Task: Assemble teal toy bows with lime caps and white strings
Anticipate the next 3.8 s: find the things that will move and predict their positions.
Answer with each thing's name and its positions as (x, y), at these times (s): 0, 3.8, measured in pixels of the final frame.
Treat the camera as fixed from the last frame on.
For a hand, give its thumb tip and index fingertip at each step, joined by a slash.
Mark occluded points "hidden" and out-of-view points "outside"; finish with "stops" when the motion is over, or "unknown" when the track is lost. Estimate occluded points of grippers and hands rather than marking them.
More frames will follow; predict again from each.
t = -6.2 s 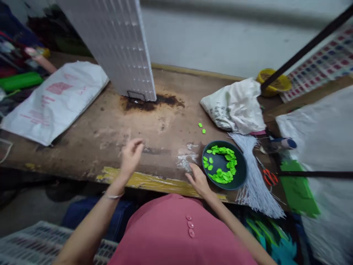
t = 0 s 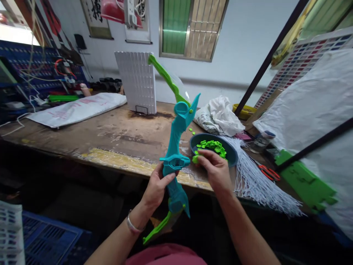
teal toy bow with lime tips: (175, 161) (146, 170)
small lime cap: (195, 158) (154, 169)
right hand: (198, 157)/(197, 151) (145, 183)/(152, 171)

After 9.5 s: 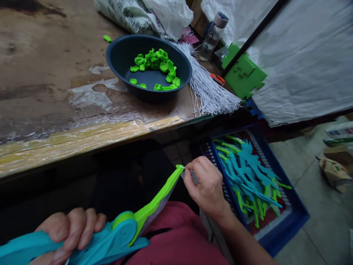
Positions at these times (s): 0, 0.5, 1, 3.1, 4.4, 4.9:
teal toy bow with lime tips: (28, 252) (26, 246) (16, 256) (135, 203) hidden hidden
white string: (184, 169) (185, 171) (178, 171) (181, 170) hidden hidden
right hand: (190, 169)/(188, 173) (188, 169)/(188, 176) (182, 169)/(179, 173) (182, 166)/(182, 166) unknown

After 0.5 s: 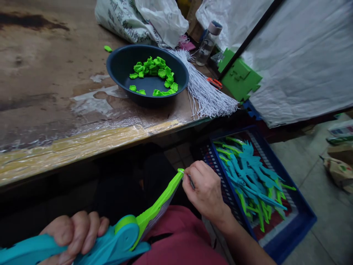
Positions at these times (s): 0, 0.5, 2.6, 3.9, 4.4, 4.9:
teal toy bow with lime tips: (28, 252) (18, 263) (136, 207) hidden hidden outside
white string: (184, 174) (177, 174) (181, 173) hidden hidden (143, 210)
right hand: (187, 172)/(187, 179) (182, 172)/(179, 177) (182, 169)/(182, 169) unknown

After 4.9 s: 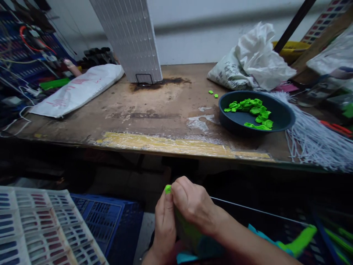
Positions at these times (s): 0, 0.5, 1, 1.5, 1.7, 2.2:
teal toy bow with lime tips: (207, 247) (225, 246) (223, 242) (219, 242) (218, 244) (215, 245)
white string: (251, 209) (271, 225) (257, 216) (249, 211) (254, 215) (252, 213)
left hand: (169, 195)/(175, 191) (179, 191)/(182, 196) (177, 194)/(182, 196) (175, 189)/(180, 194) (179, 191)/(184, 200) (179, 193)/(182, 202)
right hand: (175, 192)/(173, 196) (192, 172)/(190, 177) (178, 190)/(183, 189) (180, 193)/(183, 198) (185, 191)/(183, 197) (184, 188)/(185, 197)

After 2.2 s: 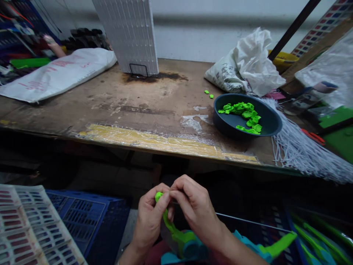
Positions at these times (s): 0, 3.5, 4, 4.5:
teal toy bow with lime tips: (201, 250) (49, 93) stops
white string: (242, 219) (65, 96) stops

